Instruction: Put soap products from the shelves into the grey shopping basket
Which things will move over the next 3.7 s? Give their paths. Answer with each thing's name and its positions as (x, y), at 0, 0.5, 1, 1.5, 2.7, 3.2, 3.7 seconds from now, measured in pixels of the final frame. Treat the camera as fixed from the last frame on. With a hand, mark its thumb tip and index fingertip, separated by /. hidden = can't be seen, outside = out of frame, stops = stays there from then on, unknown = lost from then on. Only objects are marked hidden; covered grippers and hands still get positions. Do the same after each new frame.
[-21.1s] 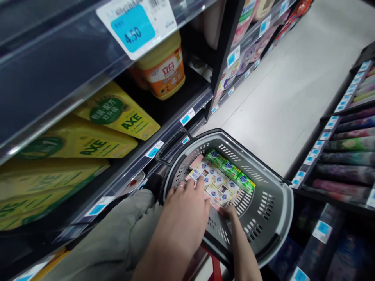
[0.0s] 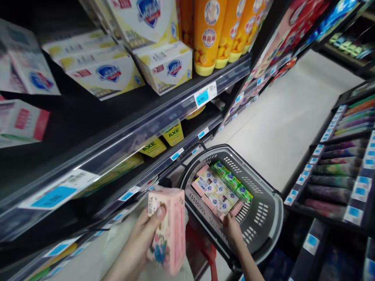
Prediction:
pink illustrated soap box: (167, 229) (163, 229) (176, 229) (198, 205) hidden hidden hidden
left hand: (164, 202)/(166, 198) (159, 206)/(160, 195) (184, 213)/(180, 193) (179, 210)/(177, 191) unknown
right hand: (226, 223)/(225, 218) (222, 222)/(218, 216) (225, 201)/(224, 198) (207, 208)/(204, 197) (201, 201)/(206, 198) stops

